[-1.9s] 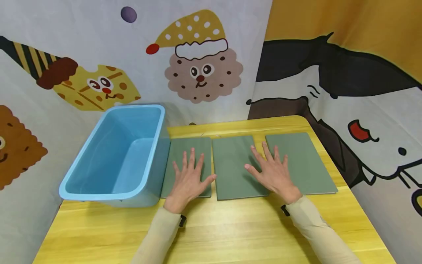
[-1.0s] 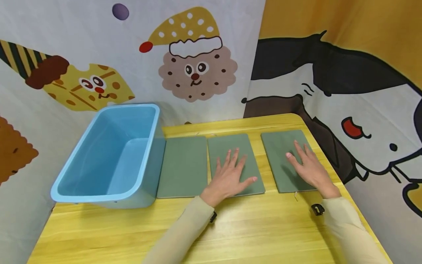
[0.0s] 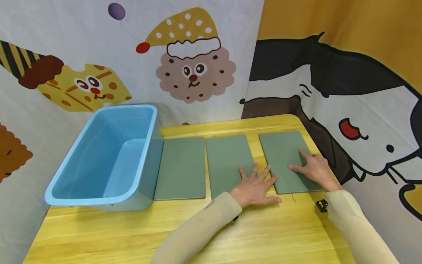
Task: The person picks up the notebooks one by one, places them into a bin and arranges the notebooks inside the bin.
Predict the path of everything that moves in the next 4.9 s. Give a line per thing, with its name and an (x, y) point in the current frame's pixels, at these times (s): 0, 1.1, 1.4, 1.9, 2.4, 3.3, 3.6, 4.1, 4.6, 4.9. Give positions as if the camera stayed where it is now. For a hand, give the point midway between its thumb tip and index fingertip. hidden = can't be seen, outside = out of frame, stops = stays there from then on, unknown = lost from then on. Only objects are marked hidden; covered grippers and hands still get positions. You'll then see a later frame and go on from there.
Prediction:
gray-green notebook: (289, 161) (298, 163) (299, 162) (299, 159) (287, 157) (253, 157) (243, 156) (219, 156) (197, 153) (179, 151)
left hand: (282, 189) (282, 190) (280, 191) (266, 174) (249, 165) (212, 154) (195, 149) (138, 144) (73, 147) (61, 155)
right hand: (299, 159) (307, 151) (310, 149) (315, 145) (307, 144) (277, 143) (268, 142) (248, 138) (224, 135) (206, 131)

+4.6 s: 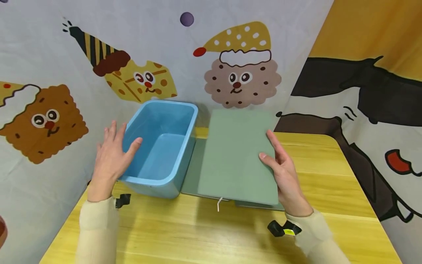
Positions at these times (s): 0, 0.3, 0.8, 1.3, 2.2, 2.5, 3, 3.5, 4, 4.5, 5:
gray-green notebook: (240, 154) (225, 150) (196, 139) (170, 137) (151, 137) (146, 139) (148, 145) (162, 158) stops
left hand: (132, 131) (120, 136) (120, 144) (111, 143) (113, 144) (114, 144) (114, 144) (118, 145) unknown
right hand: (266, 141) (250, 135) (221, 126) (190, 123) (167, 121) (160, 124) (154, 131) (164, 128) (217, 139) (260, 156) (269, 170)

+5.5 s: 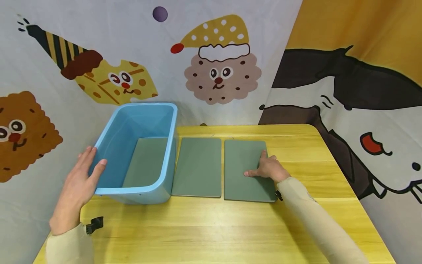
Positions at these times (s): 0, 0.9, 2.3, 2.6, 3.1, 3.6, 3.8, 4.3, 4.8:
gray-green notebook: (248, 169) (251, 164) (262, 167) (260, 164) (255, 160) (246, 156) (238, 153) (215, 146) (185, 140)
right hand: (257, 162) (263, 155) (278, 154) (276, 152) (276, 147) (270, 143) (265, 139) (244, 131) (212, 124)

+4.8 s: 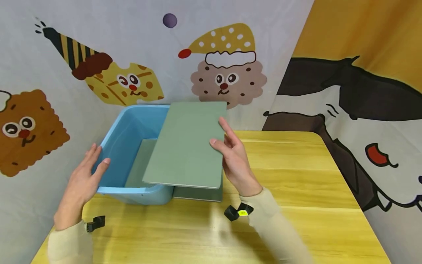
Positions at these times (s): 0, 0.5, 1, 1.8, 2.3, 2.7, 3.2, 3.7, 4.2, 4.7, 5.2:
gray-green notebook: (189, 143) (164, 142) (153, 142) (146, 144) (138, 148) (135, 147) (149, 161) stops
gray-green notebook: (198, 194) (198, 194) (198, 194) (198, 194) (198, 194) (198, 194) (198, 194) (198, 194) (198, 194) (198, 194) (199, 162)
right hand: (216, 128) (189, 125) (175, 126) (165, 127) (155, 127) (150, 126) (151, 126) (201, 127) (216, 149) (215, 161) (214, 158)

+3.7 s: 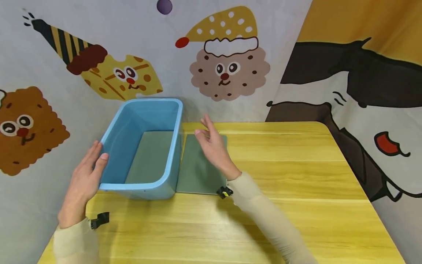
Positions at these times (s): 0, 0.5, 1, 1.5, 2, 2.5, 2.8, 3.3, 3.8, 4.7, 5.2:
gray-green notebook: (200, 166) (200, 166) (200, 166) (197, 163) (198, 159) (198, 158) (197, 162) (198, 160) (206, 156) (214, 147) (189, 143)
right hand: (201, 121) (217, 143) (217, 155) (216, 152) (221, 145) (211, 148) (208, 153) (212, 150) (223, 146) (238, 136) (221, 128)

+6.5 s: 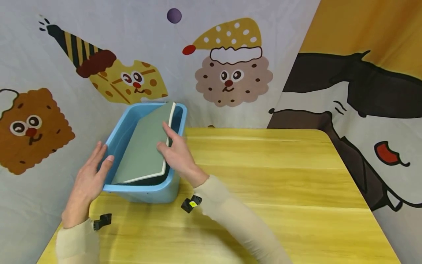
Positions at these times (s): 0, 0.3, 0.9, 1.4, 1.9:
gray-green notebook: (146, 144) (140, 145) (138, 145) (152, 163) (152, 163)
right hand: (161, 132) (153, 132) (146, 135) (145, 136) (187, 141)

